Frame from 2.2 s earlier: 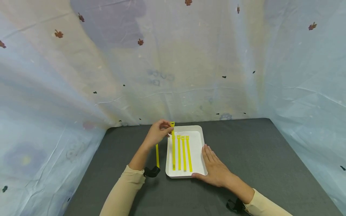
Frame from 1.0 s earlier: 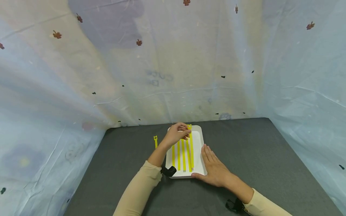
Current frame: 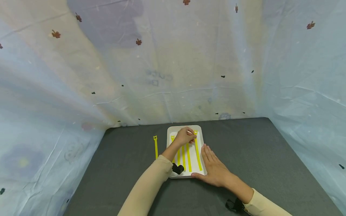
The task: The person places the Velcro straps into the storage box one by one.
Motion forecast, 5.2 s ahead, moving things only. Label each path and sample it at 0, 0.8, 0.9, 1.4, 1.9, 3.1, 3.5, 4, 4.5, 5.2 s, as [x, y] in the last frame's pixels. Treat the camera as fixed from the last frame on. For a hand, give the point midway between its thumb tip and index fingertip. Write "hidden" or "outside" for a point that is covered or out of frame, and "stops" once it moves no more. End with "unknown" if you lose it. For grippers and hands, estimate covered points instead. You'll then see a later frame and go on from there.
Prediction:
left hand: [194, 136] [195, 138] [195, 139] [195, 139] [195, 139] [182, 133] [171, 131] [161, 132] [154, 132] [150, 137]

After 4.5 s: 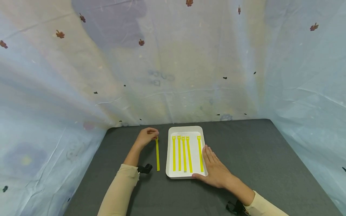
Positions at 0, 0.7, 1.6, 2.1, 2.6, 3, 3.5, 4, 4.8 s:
yellow Velcro strap: [157, 154] [157, 154] [158, 154] [158, 154] [158, 154] [158, 154] [157, 153] [156, 150] [158, 146]
left hand: [155, 132] [151, 137] [153, 140] [153, 141] [152, 141] [152, 141] [151, 140] [150, 138] [149, 131]

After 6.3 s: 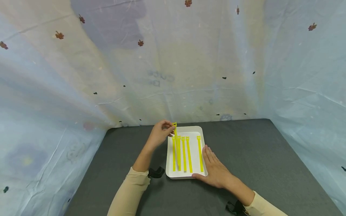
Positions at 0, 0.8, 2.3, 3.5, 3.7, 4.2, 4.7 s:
yellow Velcro strap: [177, 145] [192, 148] [195, 151] stops
left hand: [172, 127] [188, 131] [192, 135] [191, 139] stops

